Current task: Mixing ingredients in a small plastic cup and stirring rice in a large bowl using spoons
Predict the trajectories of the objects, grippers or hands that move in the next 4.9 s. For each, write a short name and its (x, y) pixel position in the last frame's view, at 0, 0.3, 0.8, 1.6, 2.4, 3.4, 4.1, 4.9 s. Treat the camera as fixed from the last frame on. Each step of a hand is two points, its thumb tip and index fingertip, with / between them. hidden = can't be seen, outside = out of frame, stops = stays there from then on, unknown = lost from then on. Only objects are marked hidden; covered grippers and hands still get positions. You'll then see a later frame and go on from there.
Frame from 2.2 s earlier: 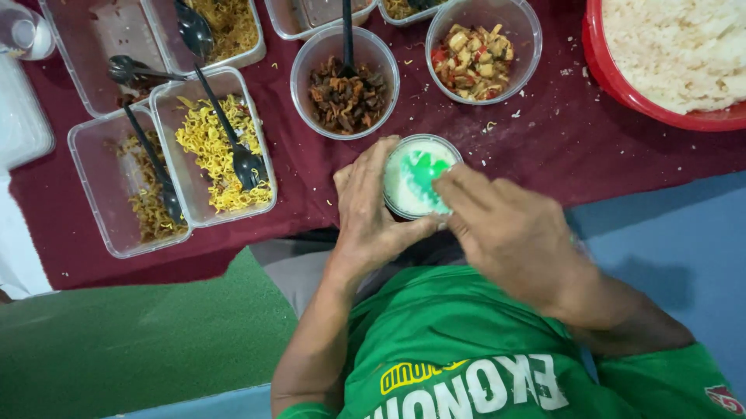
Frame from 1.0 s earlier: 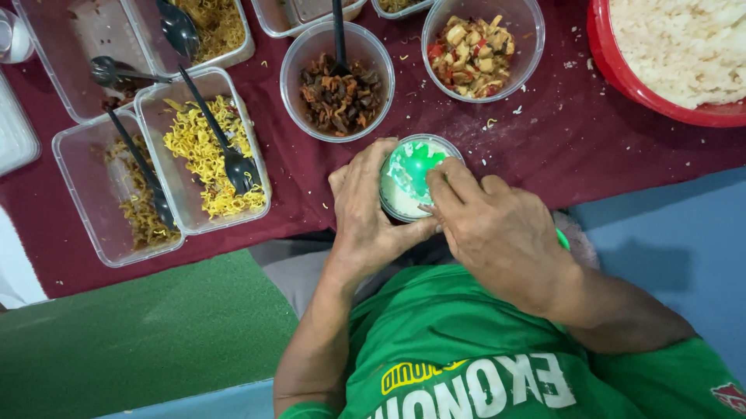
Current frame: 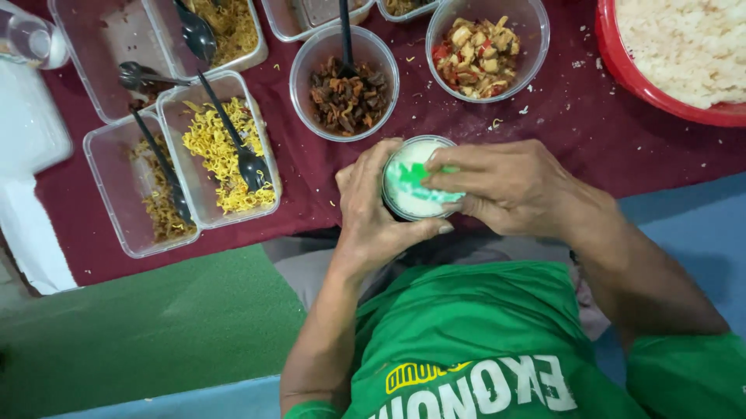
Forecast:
green plastic rice paddle: (420, 179) (479, 155) (444, 130) (423, 171) (419, 170) (467, 161) (434, 174) (425, 163)
right hand: (446, 200)/(427, 182) (467, 183)/(480, 146) (443, 158)/(453, 115) (449, 196)/(443, 173) (452, 193)/(445, 179) (459, 185)/(470, 141) (460, 211)/(445, 179) (452, 200)/(441, 167)

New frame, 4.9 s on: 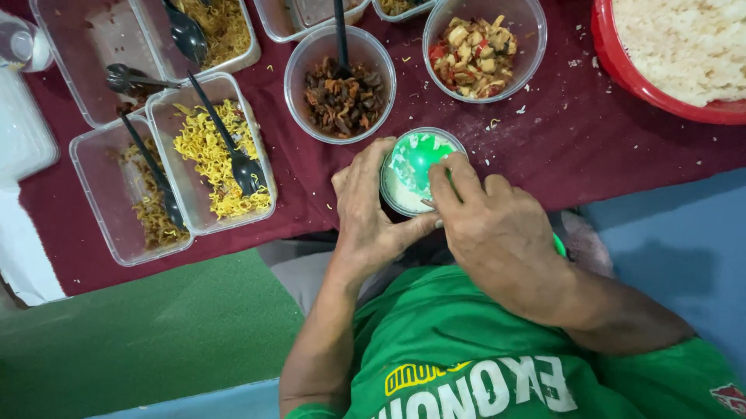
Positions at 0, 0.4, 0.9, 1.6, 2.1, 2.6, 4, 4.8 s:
green plastic rice paddle: (422, 164) (422, 162) (419, 166) (483, 168) (433, 138) (426, 179) (418, 171) (450, 169)
right hand: (451, 201)/(439, 168) (455, 200)/(442, 171) (454, 195)/(435, 168) (462, 182)/(481, 142) (434, 164)/(441, 124) (453, 207)/(442, 182) (457, 193)/(433, 172) (458, 194)/(458, 162)

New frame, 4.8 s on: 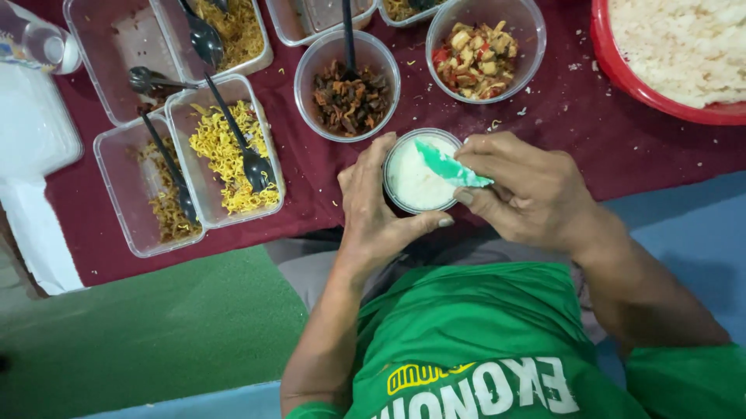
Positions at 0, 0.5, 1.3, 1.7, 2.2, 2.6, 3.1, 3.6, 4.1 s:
green plastic rice paddle: (450, 168) (452, 163) (424, 185) (418, 195) (493, 147) (451, 134) (431, 172) (425, 170) (414, 174)
right hand: (457, 191)/(458, 161) (456, 189)/(458, 157) (484, 189)/(436, 178) (468, 207)/(430, 195) (479, 178)/(487, 154) (458, 158)/(460, 121) (466, 203)/(447, 174) (458, 199)/(442, 171) (448, 196)/(424, 178)

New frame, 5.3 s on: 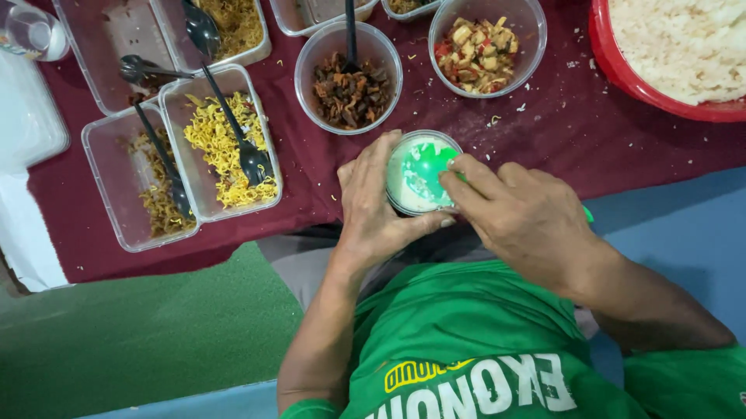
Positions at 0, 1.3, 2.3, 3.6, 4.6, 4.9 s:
green plastic rice paddle: (430, 171) (415, 172) (442, 148) (434, 148) (470, 137) (459, 127)
small clear plastic cup of rice: (425, 172) (426, 171) (425, 167) (430, 153) (431, 152) (436, 156)
left hand: (453, 220)/(397, 137) (452, 222)/(395, 135) (454, 219)/(394, 130) (448, 202)/(402, 115) (450, 207)/(401, 117) (461, 215)/(411, 111)
right hand: (467, 196)/(448, 176) (439, 191)/(428, 176) (461, 175)/(450, 147) (467, 174)/(448, 150) (457, 160)/(471, 122) (466, 150)/(466, 121)

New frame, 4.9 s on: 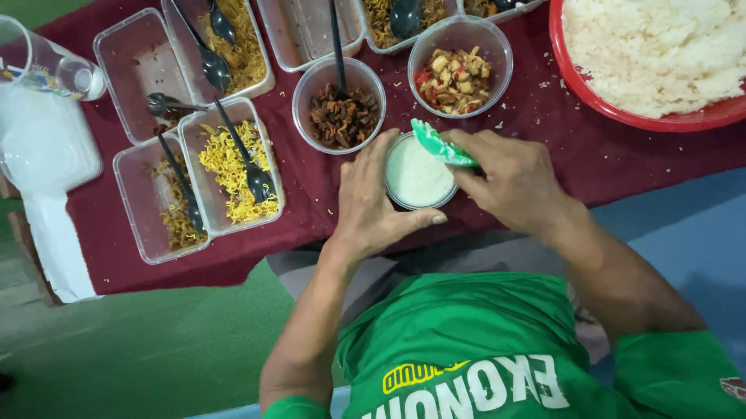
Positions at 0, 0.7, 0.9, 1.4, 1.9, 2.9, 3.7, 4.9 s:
green plastic rice paddle: (441, 144) (433, 134) (441, 140) (459, 135) (436, 168) (419, 173) (447, 144) (423, 171)
left hand: (445, 225)/(395, 132) (447, 240)/(407, 134) (449, 234)/(408, 132) (446, 231)/(404, 131) (444, 219)/(405, 137) (441, 221)/(408, 137) (448, 239)/(404, 136) (441, 225)/(410, 141)
right hand: (448, 165)/(446, 139) (451, 157)/(430, 121) (447, 167)/(441, 131) (462, 162)/(464, 130) (472, 189)/(451, 169) (447, 180)/(437, 170) (451, 167)/(452, 137) (453, 186)/(441, 176)

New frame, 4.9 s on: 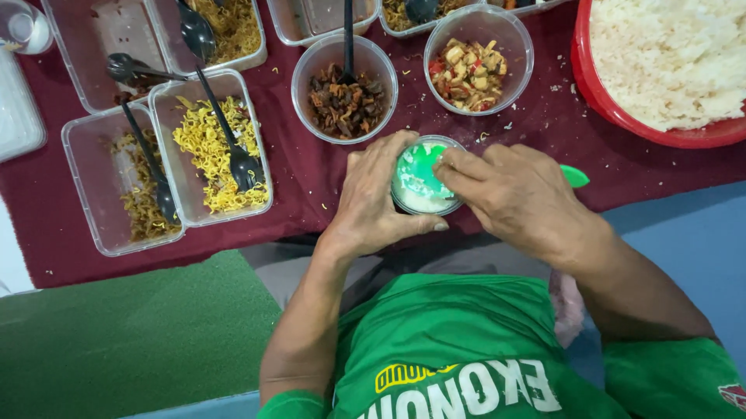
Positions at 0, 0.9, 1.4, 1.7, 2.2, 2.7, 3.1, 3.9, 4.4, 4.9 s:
green plastic rice paddle: (427, 170) (468, 136) (455, 132) (444, 157) (428, 156) (426, 162) (456, 152) (458, 130) (434, 161) (423, 164)
small clear plastic cup of rice: (429, 176) (444, 160) (432, 167) (434, 167) (431, 164) (432, 166) (436, 164) (433, 172) stops
left hand: (442, 228)/(417, 138) (474, 213)/(410, 119) (466, 216)/(388, 130) (466, 217)/(401, 127) (456, 208)/(407, 130) (461, 214)/(409, 130) (468, 217)/(401, 125) (467, 224)/(401, 126) (462, 221)/(405, 136) (458, 222)/(405, 137)
right hand: (458, 188)/(445, 177) (459, 167)/(470, 143) (458, 161)/(456, 134) (463, 181)/(456, 164) (458, 191)/(448, 171) (454, 181)/(446, 171) (453, 177)/(460, 150) (459, 153)/(461, 113) (457, 195)/(446, 172) (461, 199)/(445, 176)

